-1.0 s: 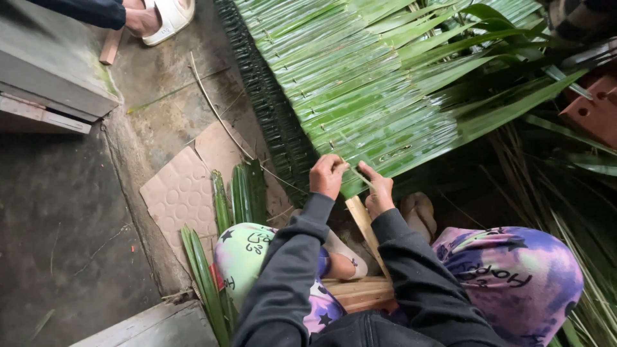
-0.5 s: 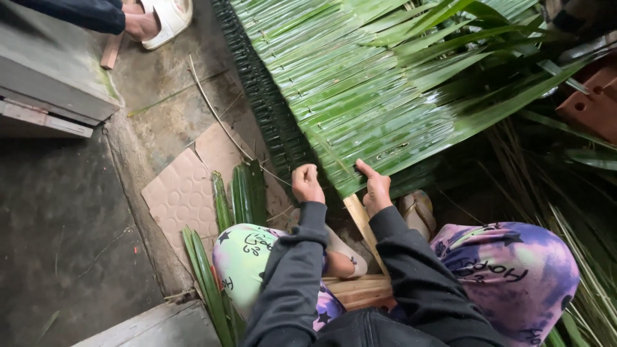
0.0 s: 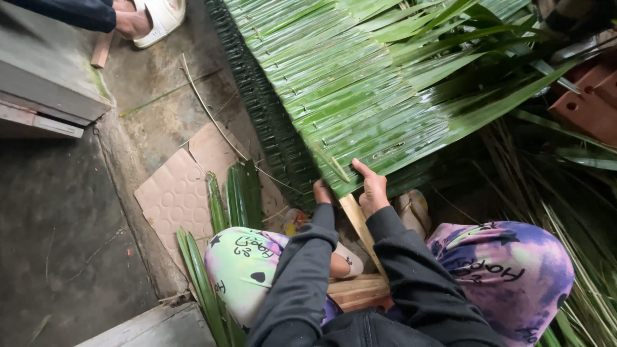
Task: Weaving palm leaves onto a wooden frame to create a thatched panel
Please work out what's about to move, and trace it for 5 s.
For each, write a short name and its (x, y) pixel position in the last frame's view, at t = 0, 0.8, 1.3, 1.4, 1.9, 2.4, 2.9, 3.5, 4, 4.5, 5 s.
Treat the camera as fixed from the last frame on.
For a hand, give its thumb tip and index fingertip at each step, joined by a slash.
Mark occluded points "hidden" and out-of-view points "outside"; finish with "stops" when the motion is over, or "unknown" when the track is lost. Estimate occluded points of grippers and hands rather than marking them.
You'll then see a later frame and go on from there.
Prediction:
thin green stitching strip: (333, 166) (338, 163) (348, 165) (348, 165) (350, 168) (352, 169) (349, 170) (333, 169) (282, 200) (297, 119) (380, 222)
left hand: (331, 169)/(333, 169) (334, 189)/(336, 183) (339, 187)/(342, 182) (338, 189)/(341, 184) (342, 180)/(346, 179) (342, 180)/(345, 180) (336, 182)/(342, 180) (343, 173)/(340, 176) (254, 179)/(265, 192) (319, 169)/(308, 152) (405, 218)/(400, 223)

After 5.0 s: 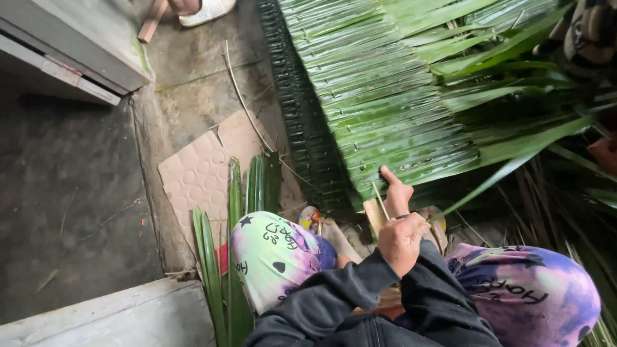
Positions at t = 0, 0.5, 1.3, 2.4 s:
thin green stitching strip: (405, 226) (422, 242) (352, 132) (360, 128)
left hand: (431, 225)/(426, 230) (431, 245)/(427, 247) (340, 80)/(357, 97) (362, 135)/(364, 133)

